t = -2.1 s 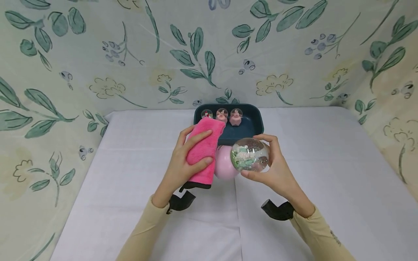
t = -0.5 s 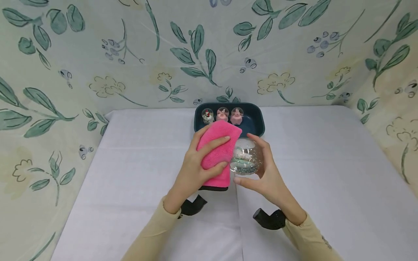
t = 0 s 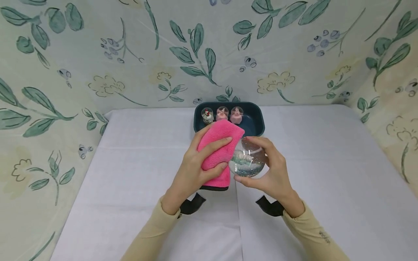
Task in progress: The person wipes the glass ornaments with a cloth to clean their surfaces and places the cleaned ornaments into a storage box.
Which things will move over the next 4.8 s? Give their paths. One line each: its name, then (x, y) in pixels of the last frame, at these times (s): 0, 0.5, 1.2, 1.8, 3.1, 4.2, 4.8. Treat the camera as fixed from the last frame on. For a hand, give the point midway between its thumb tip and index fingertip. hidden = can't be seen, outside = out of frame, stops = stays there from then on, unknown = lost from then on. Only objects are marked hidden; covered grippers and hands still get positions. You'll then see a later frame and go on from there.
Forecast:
left hand: (232, 153) (231, 153) (234, 157) (230, 151) (231, 152) (225, 147) (232, 152)

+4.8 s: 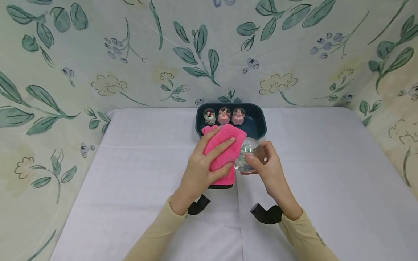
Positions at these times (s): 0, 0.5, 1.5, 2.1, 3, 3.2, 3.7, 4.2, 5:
pink cloth with black edging: (222, 154) (218, 154) (220, 155) (217, 153) (210, 153) (203, 158) (190, 172) (188, 180) (191, 184)
large snow globe with pink base: (244, 156) (241, 156) (243, 156) (242, 151) (247, 149) (252, 146) (263, 132) (262, 126) (255, 117)
left hand: (235, 153) (231, 151) (233, 152) (228, 145) (223, 153) (216, 156) (203, 170) (209, 179) (213, 182)
right hand: (251, 151) (247, 154) (249, 152) (249, 152) (257, 147) (262, 144) (272, 126) (271, 119) (261, 109)

